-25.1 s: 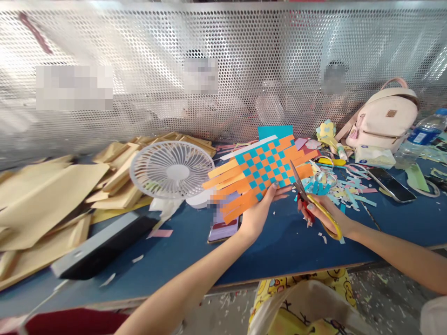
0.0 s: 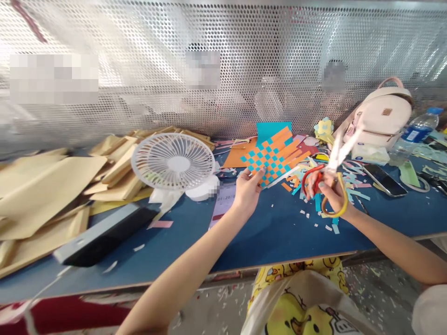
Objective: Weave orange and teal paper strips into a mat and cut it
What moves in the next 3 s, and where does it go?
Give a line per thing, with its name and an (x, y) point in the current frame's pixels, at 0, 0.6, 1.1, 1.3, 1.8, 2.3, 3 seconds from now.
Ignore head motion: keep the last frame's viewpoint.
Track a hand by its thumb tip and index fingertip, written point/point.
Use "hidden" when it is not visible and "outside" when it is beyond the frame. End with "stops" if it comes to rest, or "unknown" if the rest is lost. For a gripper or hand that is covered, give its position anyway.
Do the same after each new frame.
orange and teal woven paper mat: (267, 160) (250, 156) (273, 166) (280, 171) (282, 180) stops
scissors with yellow and red handles: (330, 171) (304, 191) (309, 185) stops
left hand: (268, 168)/(260, 170) (260, 164)/(248, 167) (271, 170)/(267, 172) (270, 168)/(269, 169) (278, 173)/(274, 176) (280, 175)/(279, 178) (281, 175)/(280, 177)
right hand: (318, 182)/(314, 184) (306, 186)/(301, 214) (311, 179)/(301, 202) (312, 179)/(303, 200) (307, 188)/(309, 209) (306, 186)/(309, 205) (303, 187)/(310, 201)

